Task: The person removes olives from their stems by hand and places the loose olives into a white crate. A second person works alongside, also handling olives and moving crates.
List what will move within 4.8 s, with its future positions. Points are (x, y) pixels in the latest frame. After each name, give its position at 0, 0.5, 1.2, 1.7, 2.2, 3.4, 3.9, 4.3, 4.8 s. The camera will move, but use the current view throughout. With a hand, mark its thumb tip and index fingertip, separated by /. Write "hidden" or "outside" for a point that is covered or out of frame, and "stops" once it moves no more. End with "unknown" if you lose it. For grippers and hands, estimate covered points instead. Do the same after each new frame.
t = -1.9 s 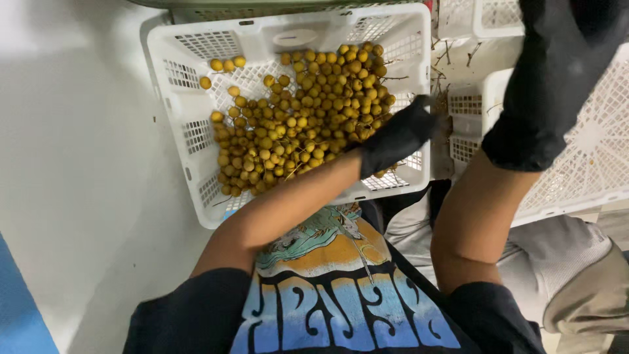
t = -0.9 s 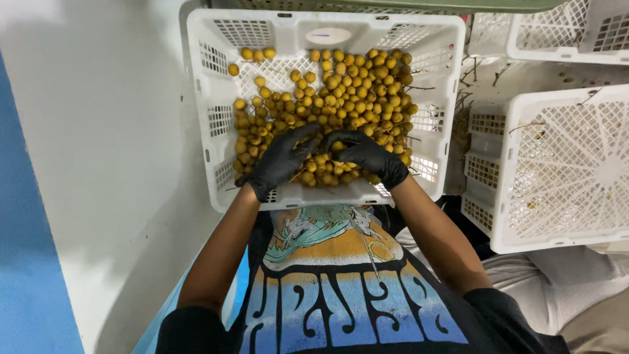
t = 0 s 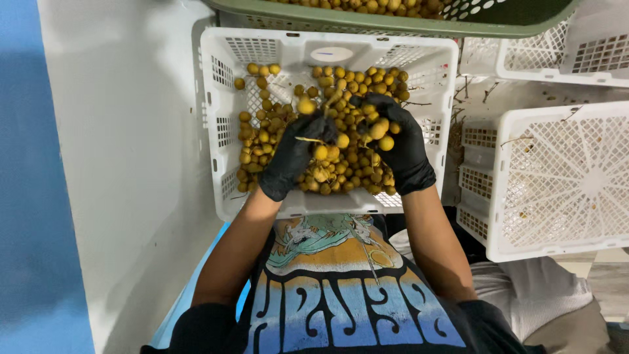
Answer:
bunch of olive stems with olives: (322, 138) (336, 153) (331, 147) (344, 147) (324, 153) (353, 161) (329, 159) (314, 149) (322, 104)
handful of yellow olives: (379, 129) (377, 132) (374, 134) (366, 123) (348, 134) (386, 102) hidden hidden hidden
left hand: (321, 123)/(330, 124) (344, 140)/(348, 133) (334, 134)/(335, 127) (362, 154)/(348, 130) (324, 131)/(332, 127) (359, 157)/(363, 151) (336, 149)/(339, 145) (318, 131)/(323, 137) (323, 83)/(324, 72)
right hand: (394, 109)/(372, 97) (401, 106)/(364, 102) (385, 106)/(358, 103) (386, 104)/(372, 94) (363, 113)/(341, 110) (404, 88)/(384, 81) unknown

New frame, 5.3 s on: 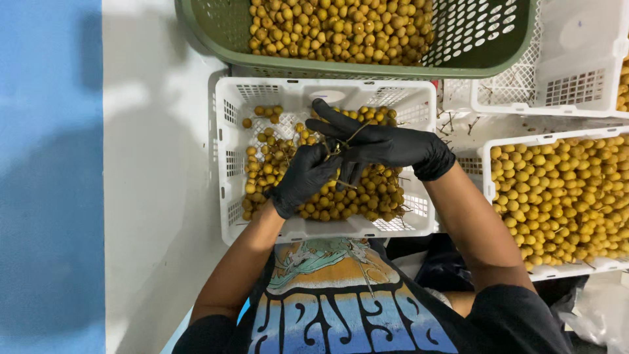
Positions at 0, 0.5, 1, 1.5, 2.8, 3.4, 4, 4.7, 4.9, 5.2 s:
bunch of olive stems with olives: (337, 152) (313, 155) (288, 160) (293, 162) (325, 159) (318, 156) (324, 150) (327, 160) (323, 161) (294, 167)
left hand: (341, 158)/(339, 161) (315, 139)/(320, 138) (264, 112)/(268, 129) (273, 120)/(277, 139) (324, 137)/(332, 133) (307, 128)/(322, 130) (319, 145)/(320, 130) (332, 153)/(335, 144) (323, 147)/(328, 144) (281, 128)/(293, 135)
right hand: (348, 159)/(321, 104) (334, 144)/(321, 117) (330, 146)/(316, 97) (321, 155)/(329, 137) (331, 117)/(322, 104) (380, 39)/(406, 2) (330, 156)/(327, 133) (335, 164)/(332, 146) (336, 170)/(333, 150) (382, 92)/(393, 47)

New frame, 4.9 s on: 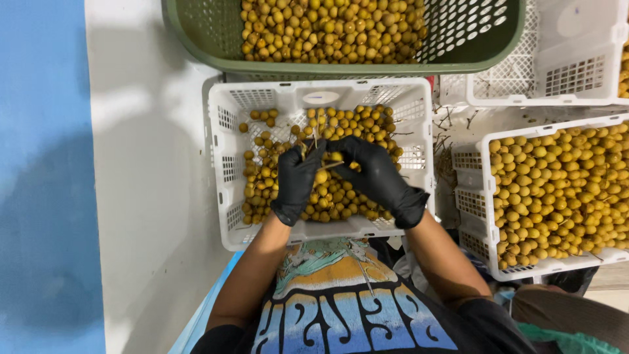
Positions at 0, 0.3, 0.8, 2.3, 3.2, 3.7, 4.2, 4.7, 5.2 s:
bunch of olive stems with olives: (320, 161) (292, 168) (248, 155) (271, 159) (281, 159) (283, 160) (287, 157) (281, 149) (275, 147)
left hand: (320, 147)/(325, 144) (277, 130)/(290, 137) (211, 118)/(224, 121) (237, 114)/(246, 133) (249, 124)/(263, 124) (252, 118)/(269, 124) (260, 123)/(276, 143) (250, 120)/(268, 129) (242, 120)/(262, 132)
right hand: (333, 169)/(329, 150) (373, 89)/(382, 44) (307, 190)/(291, 163) (299, 174)/(297, 157) (352, 85)/(362, 66) (303, 164)/(285, 131) (302, 164)/(300, 145) (302, 168)/(299, 141) (299, 167)/(304, 154)

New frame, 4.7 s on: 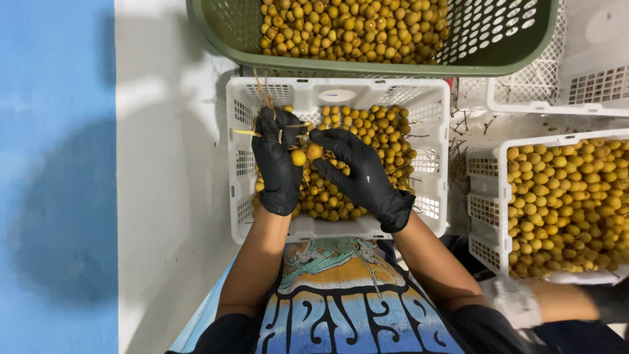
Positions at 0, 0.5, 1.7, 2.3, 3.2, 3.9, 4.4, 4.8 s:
bunch of olive stems with olives: (296, 146) (290, 144) (292, 153) (280, 152) (294, 160) hidden hidden hidden
left hand: (267, 115)/(283, 125) (259, 115)/(277, 128) (281, 129)/(294, 139) (248, 117)/(258, 130) (280, 133)/(292, 135) (434, 191)/(440, 179) (288, 173)/(286, 162) (291, 173)/(289, 168)
right hand: (315, 166)/(314, 138) (312, 165)/(319, 152) (314, 172)/(316, 158) (334, 188)/(323, 174) (388, 77)/(380, 50) (486, 173)/(508, 159) (303, 189)/(311, 183) (301, 177)/(302, 172)

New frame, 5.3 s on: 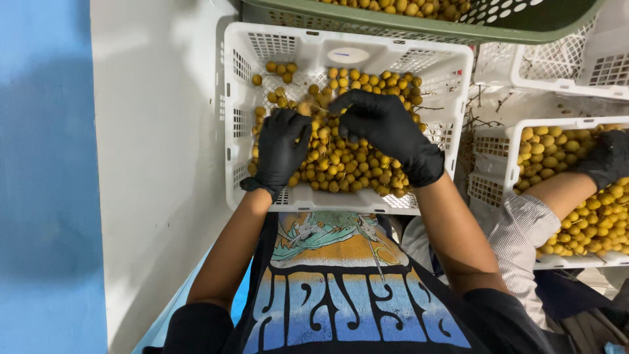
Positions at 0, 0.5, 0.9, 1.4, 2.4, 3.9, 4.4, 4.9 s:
long olive stem with olives: (314, 110) (328, 119) (333, 123) (312, 116) (281, 109) (295, 102) (306, 103) (300, 98)
left hand: (309, 128)/(308, 123) (312, 126)/(312, 116) (330, 131)/(335, 118) (297, 107)/(299, 91) (269, 100)/(287, 93) (301, 108)/(311, 97) (311, 102)/(320, 89) (323, 104)/(332, 94)
right hand: (343, 122)/(333, 108) (346, 119)/(343, 106) (330, 110)/(324, 101) (346, 129)/(329, 104) (374, 109)/(369, 108) (325, 121)/(318, 111) (332, 112)/(324, 110) (325, 122)/(322, 104)

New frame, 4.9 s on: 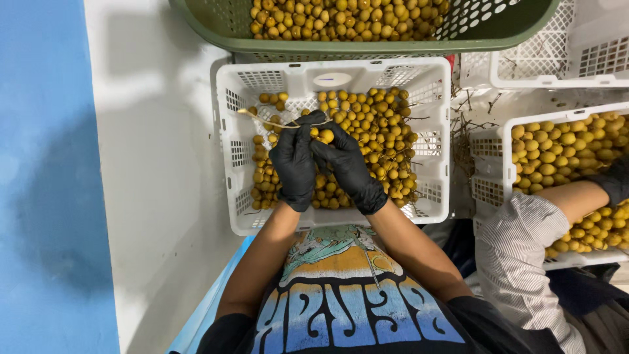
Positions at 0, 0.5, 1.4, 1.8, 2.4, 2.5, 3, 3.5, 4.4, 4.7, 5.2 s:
long olive stem with olives: (287, 125) (282, 124) (211, 114) (286, 122) hidden hidden hidden hidden hidden hidden hidden
small olive twig: hidden hidden hidden hidden hidden hidden (316, 142) (302, 132) (273, 116) hidden hidden
left hand: (308, 128)/(314, 118) (298, 127)/(304, 120) (253, 126)/(252, 113) (293, 132)/(297, 121) (289, 138)/(280, 147) (293, 132)/(278, 144) (313, 136)/(317, 131) (305, 132)/(303, 124) (278, 128)/(273, 112) (319, 143)/(317, 133) (269, 164)/(269, 165)
right hand: (313, 143)/(310, 127) (312, 148)/(314, 133) (321, 130)/(323, 122) unknown

